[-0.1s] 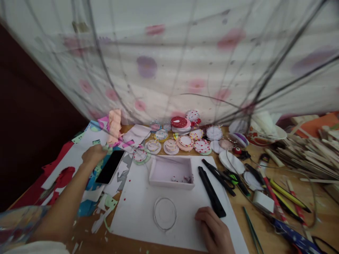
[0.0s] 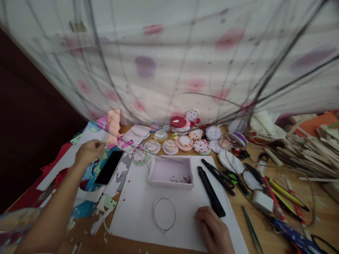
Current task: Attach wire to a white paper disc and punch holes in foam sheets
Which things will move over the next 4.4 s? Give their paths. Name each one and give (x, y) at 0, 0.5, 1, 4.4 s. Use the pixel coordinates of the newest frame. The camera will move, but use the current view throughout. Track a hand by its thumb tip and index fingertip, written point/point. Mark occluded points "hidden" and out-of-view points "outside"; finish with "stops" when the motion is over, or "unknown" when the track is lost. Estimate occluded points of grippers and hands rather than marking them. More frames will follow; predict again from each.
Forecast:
right hand: (203, 220)/(196, 222) (204, 216)/(195, 208) (202, 219)/(195, 212) (202, 220)/(198, 214)

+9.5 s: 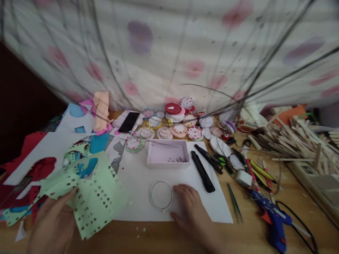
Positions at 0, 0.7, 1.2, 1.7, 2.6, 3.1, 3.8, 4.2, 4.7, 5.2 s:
black utility knife: (203, 171) (202, 171) (218, 184) (221, 214) (189, 200) (190, 203) (210, 231) (238, 225) (212, 198) (217, 204)
green foam sheet with heart cutout: hidden (170, 221) (169, 214) (162, 200) (162, 201) (162, 202) (163, 201) (163, 200) (162, 199) outside
right hand: (177, 209)/(173, 189) (201, 177)/(204, 170) (218, 193)/(220, 183) (225, 232)/(221, 209) (193, 212)/(188, 192) (196, 215)/(189, 195) outside/(210, 227) (244, 242)/(236, 214) (215, 211)/(208, 195) (188, 229)/(190, 235)

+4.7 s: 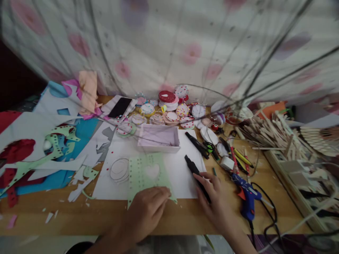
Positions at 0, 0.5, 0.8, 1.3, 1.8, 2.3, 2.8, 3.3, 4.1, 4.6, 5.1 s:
green foam sheet with heart cutout: (149, 180) (155, 225) (163, 227) (166, 225) (165, 223) (157, 218) (153, 218) (156, 213) (151, 213) (137, 228) (153, 207)
left hand: (165, 200)/(173, 197) (160, 194)/(159, 202) (168, 200)/(152, 209) (166, 196)/(149, 209) (162, 192)/(145, 205) (154, 186)/(142, 198) (151, 185)/(140, 196) (152, 188)/(145, 195) (147, 190)/(144, 194) (133, 210)/(132, 205) unknown
right hand: (199, 189)/(194, 176) (173, 203)/(174, 208) (165, 195)/(166, 194) (163, 189)/(168, 195) (164, 193)/(167, 194) (173, 187)/(178, 189) (169, 192)/(172, 185) (165, 195)/(167, 199) (168, 193)/(169, 193) (163, 146)/(166, 147) (93, 173)/(79, 161)

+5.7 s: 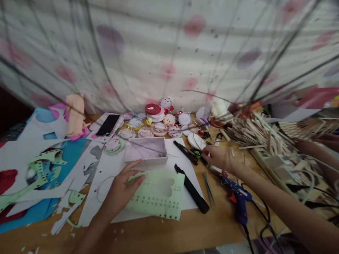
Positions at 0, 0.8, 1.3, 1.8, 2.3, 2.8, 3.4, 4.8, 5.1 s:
pale pink open box: (146, 152) (148, 167) (152, 196) (136, 191) stops
green foam sheet with heart cutout: (156, 194) (155, 209) (158, 245) (138, 246) (139, 244) (155, 245) (156, 238) (158, 238) (158, 239)
small green craft punch: (198, 154) (194, 154) (171, 181) (163, 192) (162, 221) (148, 208) (150, 202) (145, 204) (147, 206)
left hand: (143, 177)/(145, 176) (141, 191)/(146, 192) (143, 231)/(150, 230) (133, 219)/(134, 221) (135, 214)/(136, 224) (141, 207)/(137, 223) (137, 211)/(142, 212) (136, 210)/(141, 208) (137, 211)/(140, 210)
right hand: (204, 152)/(203, 156) (196, 157)/(194, 152) (175, 181)/(173, 176) (164, 203)/(158, 189) (173, 240)/(154, 220) (154, 221)/(145, 207) (155, 215)/(143, 200) (143, 224)/(142, 208) (144, 226)/(144, 210)

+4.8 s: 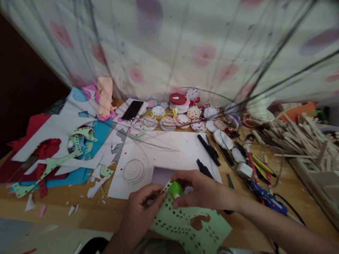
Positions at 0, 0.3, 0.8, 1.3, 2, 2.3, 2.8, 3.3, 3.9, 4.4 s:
green foam sheet with heart cutout: (188, 224) (188, 225) (187, 225) (186, 225) (182, 222) (182, 222) (184, 223) (184, 223) (181, 227) (182, 227)
left hand: (165, 193)/(168, 192) (165, 194)/(168, 194) (165, 197)/(167, 190) (177, 199)/(175, 178) (163, 195)/(165, 197) (163, 193)/(164, 195) (164, 196)/(166, 196) (165, 196)/(166, 197) (175, 215)/(173, 186) (175, 206)/(174, 190)
right hand: (175, 208)/(171, 193) (176, 210)/(172, 195) (174, 201)/(174, 191) (177, 195)/(174, 194) (181, 209)/(177, 195) (179, 207)/(176, 194) (180, 208)/(176, 193) (179, 209)/(176, 195) (177, 206)/(174, 196) (175, 202)/(171, 192)

